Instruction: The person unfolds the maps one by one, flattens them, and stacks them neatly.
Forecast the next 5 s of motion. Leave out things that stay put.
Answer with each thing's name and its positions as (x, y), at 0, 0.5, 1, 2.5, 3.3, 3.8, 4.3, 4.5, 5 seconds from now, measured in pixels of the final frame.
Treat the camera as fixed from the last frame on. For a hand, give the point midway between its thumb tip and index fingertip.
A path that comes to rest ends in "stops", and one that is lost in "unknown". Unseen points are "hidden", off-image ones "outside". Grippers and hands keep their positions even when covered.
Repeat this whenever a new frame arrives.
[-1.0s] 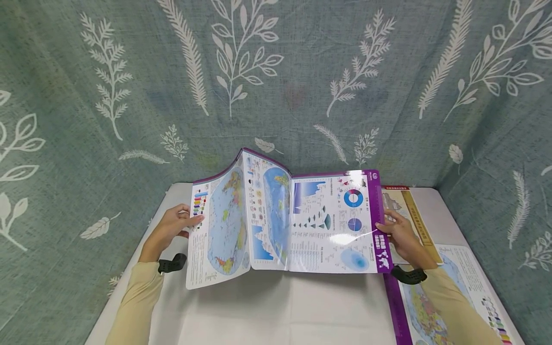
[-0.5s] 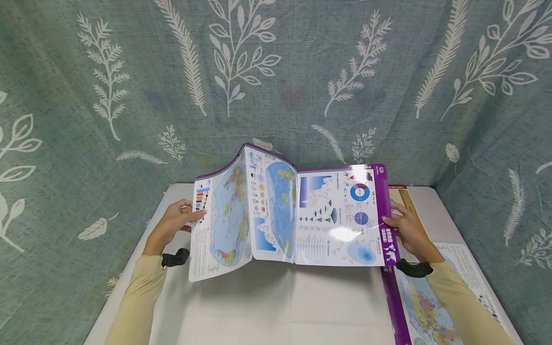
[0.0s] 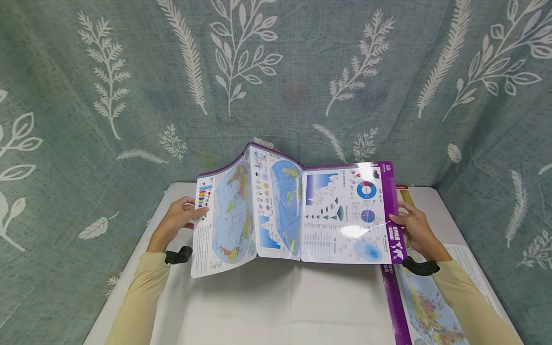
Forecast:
purple-edged folding world map: (289, 211) (292, 208) (295, 206) (311, 208) (318, 209) (319, 210) (318, 212) stops
left hand: (195, 206) (197, 205) (200, 204) (211, 198) (211, 195) (209, 195) (206, 198) (204, 199) (202, 199)
right hand: (379, 206) (383, 204) (389, 203) (409, 203) (422, 203) (424, 203) (424, 205) stops

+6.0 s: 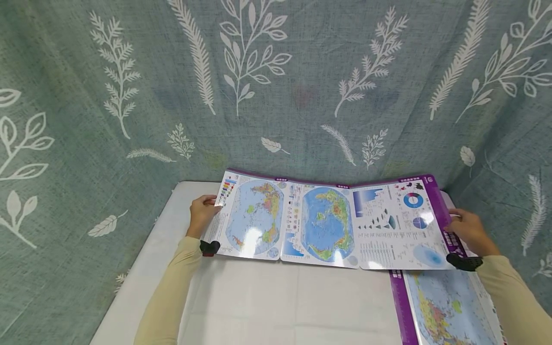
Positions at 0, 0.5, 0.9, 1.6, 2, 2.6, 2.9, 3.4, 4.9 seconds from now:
left hand: (209, 201) (213, 204) (215, 206) (218, 213) (217, 214) (216, 215) (215, 216) (210, 216) (254, 212)
right hand: (435, 219) (436, 220) (434, 223) (428, 230) (425, 232) (420, 233) (415, 233) (413, 234) (438, 232)

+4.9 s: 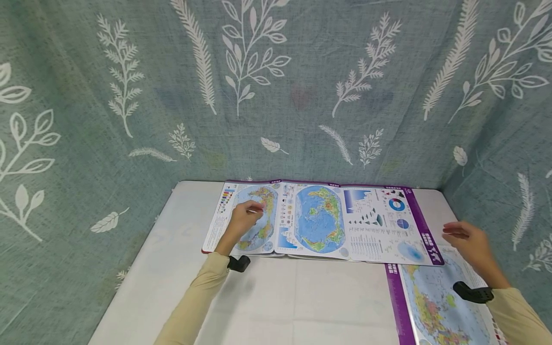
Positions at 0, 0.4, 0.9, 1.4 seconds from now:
left hand: (253, 209) (270, 212) (290, 220) (312, 230)
right hand: (432, 229) (447, 234) (460, 242) (475, 253)

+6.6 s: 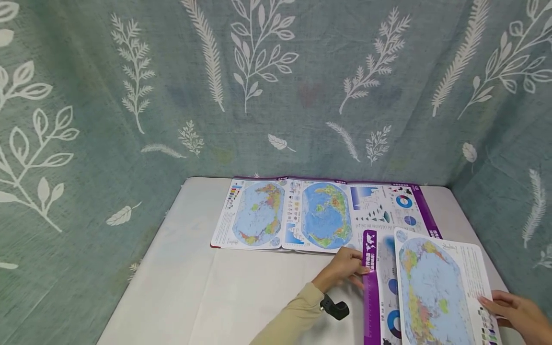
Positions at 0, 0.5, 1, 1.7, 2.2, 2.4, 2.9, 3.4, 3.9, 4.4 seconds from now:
purple-edged folding world map: (430, 297) (418, 288) (408, 284) (400, 273) (400, 266) (400, 263) (396, 256) (393, 251) (389, 245) (383, 241)
left hand: (361, 267) (345, 257) (331, 253) (313, 244) (302, 238) (297, 235) (286, 230) (277, 226) (270, 221) (264, 218)
right hand: (463, 297) (454, 285) (456, 272) (466, 255) (467, 247) (466, 244) (465, 239) (463, 233) (462, 229) (459, 226)

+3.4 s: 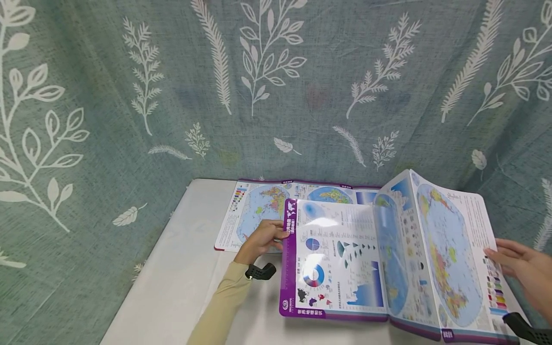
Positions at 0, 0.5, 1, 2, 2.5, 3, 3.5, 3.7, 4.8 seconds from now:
purple-edged folding world map: (399, 258) (395, 252) (390, 248) (378, 235) (371, 230) (364, 226) (358, 220) (356, 218) (347, 213)
left hand: (281, 229) (274, 225) (268, 222) (254, 214) (247, 209) (240, 206) (233, 201) (231, 200) (217, 192)
right hand: (473, 242) (471, 238) (469, 234) (461, 225) (458, 220) (456, 216) (453, 211) stops

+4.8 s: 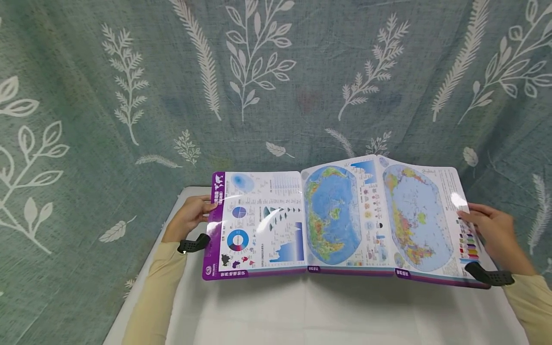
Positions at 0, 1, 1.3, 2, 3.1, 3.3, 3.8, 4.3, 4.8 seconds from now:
purple-edged folding world map: (342, 217) (336, 215) (334, 216) (331, 214) (327, 213) (327, 213) (325, 217) (325, 221) (325, 225)
left hand: (209, 200) (201, 201) (200, 200) (197, 190) (200, 187) (200, 188) (200, 190) (201, 194) (203, 196)
right hand: (447, 207) (447, 201) (446, 200) (440, 198) (434, 200) (432, 201) (428, 205) (426, 209) (425, 212)

